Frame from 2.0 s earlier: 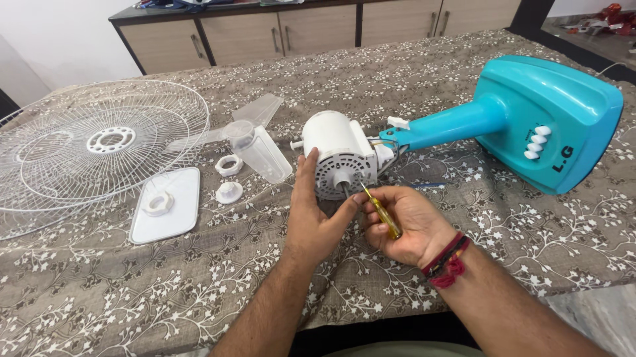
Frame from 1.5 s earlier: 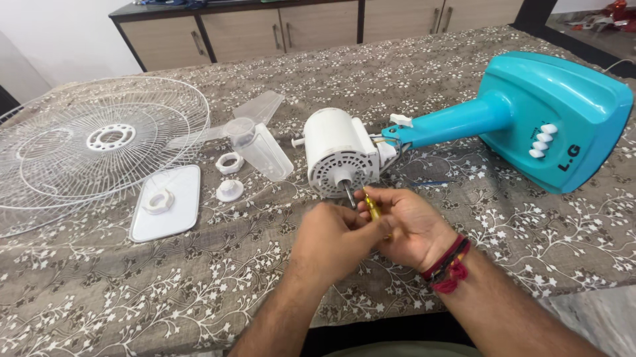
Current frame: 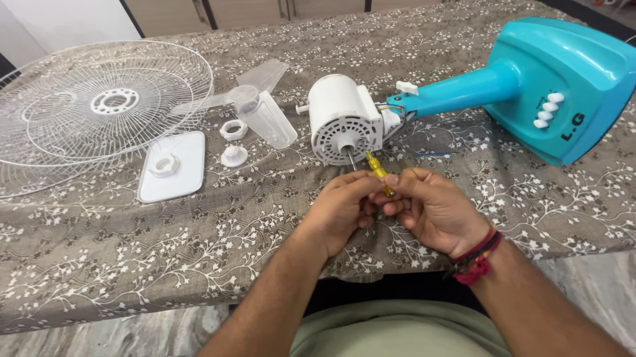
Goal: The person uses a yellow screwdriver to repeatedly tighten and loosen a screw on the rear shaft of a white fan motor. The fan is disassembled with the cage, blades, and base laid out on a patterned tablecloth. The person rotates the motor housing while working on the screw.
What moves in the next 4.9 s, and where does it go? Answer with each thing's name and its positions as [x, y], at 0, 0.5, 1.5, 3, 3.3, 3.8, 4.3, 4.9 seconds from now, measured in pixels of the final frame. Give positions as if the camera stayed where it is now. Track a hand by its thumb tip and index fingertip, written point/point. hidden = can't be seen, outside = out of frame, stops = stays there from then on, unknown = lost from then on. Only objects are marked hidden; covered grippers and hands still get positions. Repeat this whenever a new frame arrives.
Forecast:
yellow screwdriver: [379, 171] [374, 171] [375, 171] [373, 171] [372, 170] [372, 169] [369, 168] [371, 190]
left hand: [379, 180]/[383, 189] [380, 175]/[372, 196] [378, 173]/[373, 192] [378, 173]/[369, 199] [378, 174]/[371, 193] [377, 175]/[369, 196] [376, 176]/[371, 199] [369, 198]/[372, 217]
right hand: [397, 177]/[399, 187] [385, 189]/[417, 204] [391, 188]/[388, 192] [384, 195]/[387, 195] [379, 195]/[387, 196] [377, 198]/[384, 193] [376, 198]/[386, 196] [399, 178]/[396, 179]

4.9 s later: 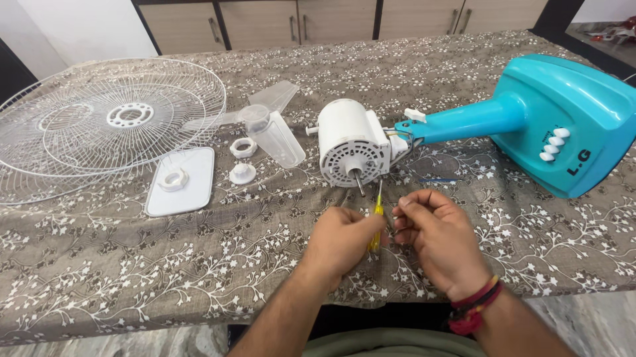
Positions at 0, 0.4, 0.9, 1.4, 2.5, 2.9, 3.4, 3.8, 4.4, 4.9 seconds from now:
yellow screwdriver: [379, 212] [329, 176] [328, 178] [327, 176] [329, 168] [352, 184] [345, 196] [400, 173] [386, 193] [388, 194]
white rectangular lidded box: [180, 182] [180, 182] [180, 182] [180, 182] [180, 182] [180, 182] [180, 182] [180, 182] [187, 179] [212, 187]
white plastic ring nut: [172, 179] [172, 179] [172, 179] [172, 179] [172, 179] [172, 179] [172, 179] [172, 179] [180, 177] [206, 183]
small metal screw: hidden hidden hidden hidden [362, 186] [326, 185] [285, 184] [253, 183] [161, 184] hidden
left hand: [378, 221]/[380, 239] [332, 193]/[330, 203] [330, 196]/[324, 214] [329, 198]/[325, 214] [335, 188]/[335, 187] [350, 201]/[349, 189] [348, 202]/[345, 193] [269, 181]/[265, 176] [182, 179]/[174, 177] [203, 185]/[199, 180]
right hand: [406, 201]/[404, 203] [372, 169]/[381, 173] [370, 164]/[378, 164] [380, 179]/[383, 175] [372, 190]/[372, 185] [364, 188]/[359, 189] [351, 193]/[350, 192] [415, 166]/[413, 169] [394, 183]/[395, 187] [395, 185]/[395, 189]

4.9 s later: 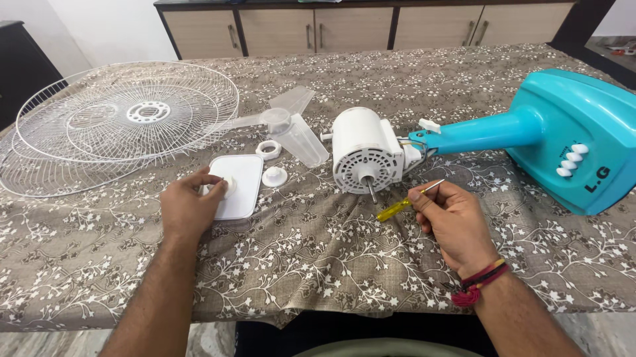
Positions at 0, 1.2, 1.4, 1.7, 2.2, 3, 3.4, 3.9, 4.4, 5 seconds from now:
yellow screwdriver: [405, 202] [417, 191] [418, 188] [394, 193] [385, 187] [386, 194] [379, 194] [379, 198] [375, 191] [370, 191]
left hand: [223, 187]/[218, 181] [352, 183]/[346, 184] [370, 186]/[346, 180] [378, 198]/[347, 149] [374, 198]/[351, 149] [378, 182]/[372, 183] [373, 176]/[370, 192] [379, 181]/[376, 192] [385, 194]/[372, 215] [378, 190]/[369, 219]
right hand: [413, 194]/[412, 197] [421, 186]/[406, 188] [415, 195]/[404, 181] [404, 199]/[403, 195] [392, 193]/[390, 189] [379, 200]/[387, 189] [378, 210]/[385, 190] [383, 211]/[387, 213] [377, 214]/[387, 216] [373, 221]/[375, 214]

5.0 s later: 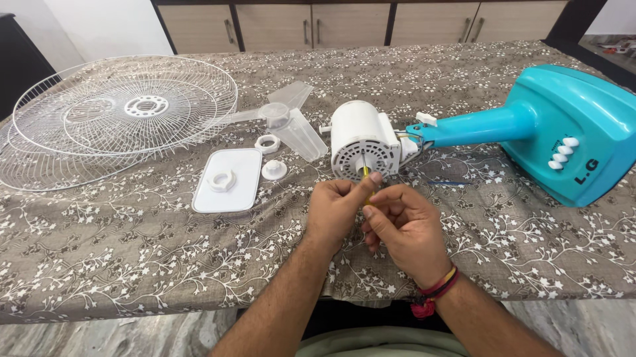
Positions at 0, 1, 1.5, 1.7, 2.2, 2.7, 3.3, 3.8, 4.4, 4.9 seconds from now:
yellow screwdriver: [367, 180] [366, 186] [368, 183] [369, 186] [367, 179] [370, 187] [370, 185] [369, 184] [373, 182] [415, 176]
left hand: [374, 180]/[366, 208] [367, 179]/[370, 207] [375, 180]/[365, 208] [371, 178]/[368, 206] [373, 179]/[367, 205] [368, 176]/[367, 203] [368, 179]/[368, 204] [365, 180]/[367, 201] [368, 178]/[371, 200] [359, 178]/[358, 178]
right hand: [369, 211]/[371, 203] [372, 211]/[369, 199] [368, 215]/[370, 203] [367, 214]/[375, 196] [364, 216]/[365, 207] [366, 218]/[367, 204] [366, 215]/[366, 206] [369, 212]/[362, 208] [374, 209]/[369, 204] [439, 186]/[429, 176]

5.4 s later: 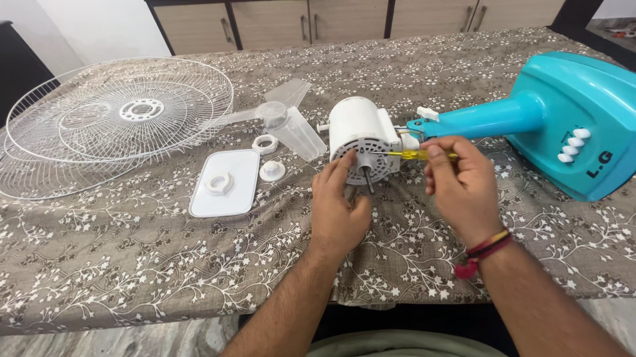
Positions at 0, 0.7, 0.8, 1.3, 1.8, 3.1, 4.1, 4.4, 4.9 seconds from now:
yellow screwdriver: [414, 155] [405, 153] [405, 154] [379, 178] [372, 186] [368, 189] [371, 183] stops
left hand: [357, 197]/[351, 151] [359, 202]/[355, 151] [361, 202]/[355, 151] [368, 178]/[370, 186] [364, 179]/[375, 189] [367, 175]/[367, 200] [371, 181]/[369, 203] stops
right hand: [431, 151]/[422, 153] [425, 148]/[417, 151] [426, 148]/[417, 152] [390, 189]/[387, 174] [366, 219]/[365, 198] [363, 222]/[367, 200] [369, 216]/[362, 205] [366, 221]/[364, 204] [366, 221]/[367, 205]

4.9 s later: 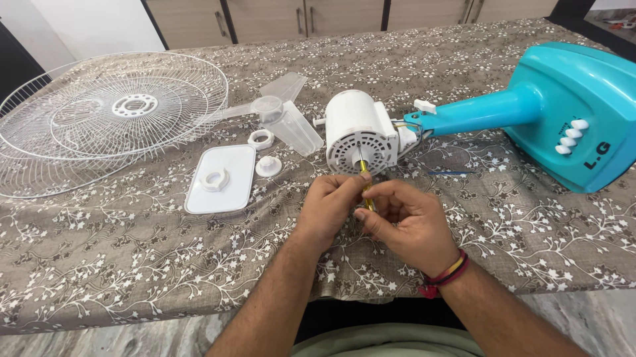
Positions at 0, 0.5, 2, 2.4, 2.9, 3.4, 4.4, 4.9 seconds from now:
yellow screwdriver: [366, 178] [365, 180] [400, 149] [401, 152] [401, 155] [387, 162] [382, 158] [377, 169]
left hand: [365, 175]/[366, 200] [365, 173]/[364, 200] [353, 167]/[349, 166] [348, 153]/[342, 125] [347, 146]/[343, 129] [355, 147]/[344, 131] stops
right hand: [361, 216]/[362, 200] [360, 220]/[361, 199] [427, 154]/[413, 148] [426, 147]/[411, 150] [423, 146]/[410, 153] [394, 164]/[392, 166] [385, 157]/[389, 159] [385, 169]/[380, 180]

